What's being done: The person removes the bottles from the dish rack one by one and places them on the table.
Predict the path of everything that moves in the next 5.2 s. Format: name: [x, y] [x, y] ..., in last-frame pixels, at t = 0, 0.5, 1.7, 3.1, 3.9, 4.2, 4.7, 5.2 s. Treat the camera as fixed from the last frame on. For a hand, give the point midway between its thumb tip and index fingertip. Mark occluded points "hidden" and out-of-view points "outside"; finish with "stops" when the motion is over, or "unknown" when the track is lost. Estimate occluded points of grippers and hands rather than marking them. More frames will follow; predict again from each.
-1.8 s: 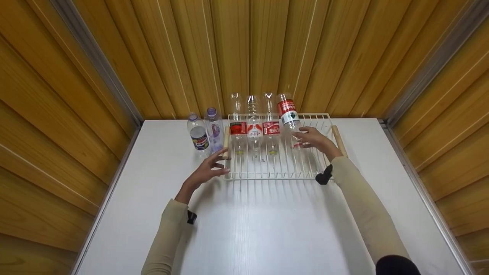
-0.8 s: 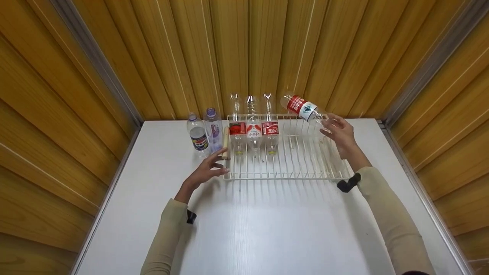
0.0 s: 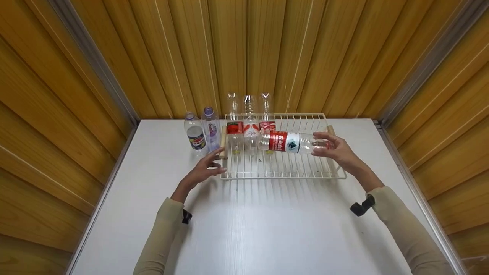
water bottle with red and white mountain label: [291, 142] [288, 156] [275, 165] [267, 175] [245, 169] [228, 158] [198, 139] [176, 136]
left hand: [229, 161] [227, 162] [248, 170] [257, 179] [237, 175] [221, 166] [198, 154] [185, 151]
right hand: [317, 146] [314, 158] [303, 165] [294, 174] [306, 161] [326, 151] [344, 143] [345, 146]

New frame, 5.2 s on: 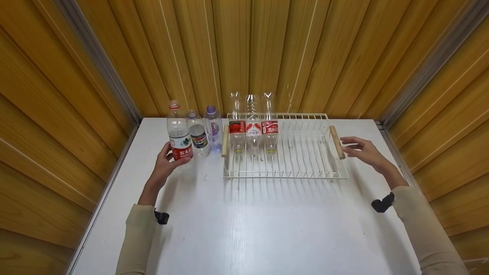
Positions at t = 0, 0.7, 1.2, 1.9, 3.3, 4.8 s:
left hand: [187, 150] [188, 155] [188, 155] [186, 151] [217, 162] [230, 161]
right hand: [347, 147] [344, 154] [343, 155] [344, 156] [345, 157] [314, 139]

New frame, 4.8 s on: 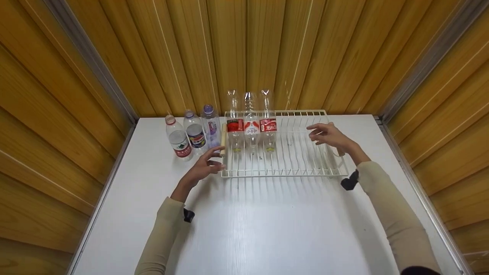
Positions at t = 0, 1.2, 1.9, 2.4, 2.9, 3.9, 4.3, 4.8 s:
Coca-Cola bottle with gold cap: [268, 123] [268, 123] [269, 119] [274, 112] [285, 106] [284, 124] [277, 138] [276, 146]
right hand: [314, 136] [274, 138] [279, 132] [291, 121] [303, 116] [313, 128] [307, 138] [307, 146]

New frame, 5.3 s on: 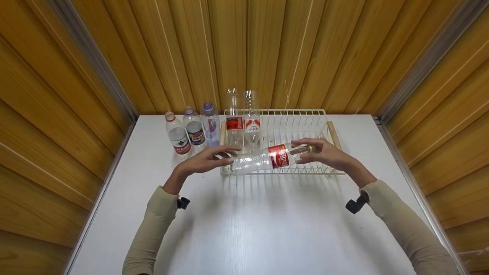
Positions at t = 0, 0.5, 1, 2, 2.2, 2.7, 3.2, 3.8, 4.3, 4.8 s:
Coca-Cola bottle with gold cap: [270, 158] [267, 166] [266, 168] [241, 162] [230, 159] [194, 156] [169, 153] [158, 153] [159, 149] [158, 146]
left hand: [240, 159] [250, 171] [251, 175] [229, 173] [218, 173] [191, 172] [178, 172] [166, 163] [167, 160] [167, 157]
right hand: [300, 153] [296, 161] [294, 162] [331, 144] [342, 141] [345, 139] [342, 143] stops

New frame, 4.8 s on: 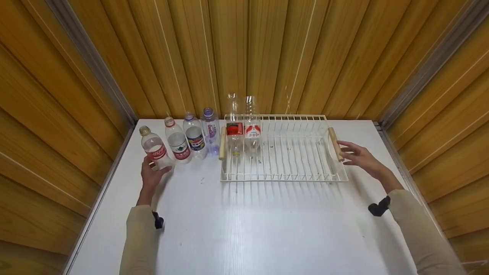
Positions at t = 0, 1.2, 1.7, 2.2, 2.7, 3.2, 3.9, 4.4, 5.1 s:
left hand: [166, 163] [162, 164] [166, 174] [202, 165] [225, 157] stops
right hand: [343, 150] [344, 151] [344, 150] [344, 150] [344, 151] [344, 151] [343, 151] [339, 138] [283, 138]

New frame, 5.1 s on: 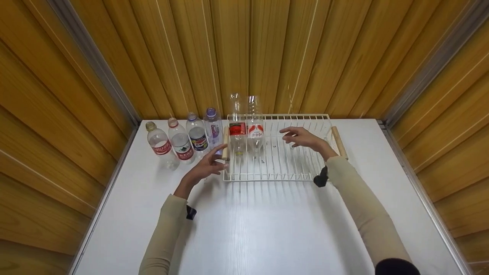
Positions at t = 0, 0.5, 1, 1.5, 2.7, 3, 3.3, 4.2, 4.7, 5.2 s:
ribbed clear bottle with white and orange-red label: [255, 127] [255, 127] [254, 127] [255, 126] [272, 121] [279, 117] [286, 116] [285, 128] [279, 138] [280, 143]
right hand: [286, 137] [268, 137] [263, 137] [261, 140] [280, 138] [285, 135] [293, 135] [304, 144] [301, 149] [301, 150]

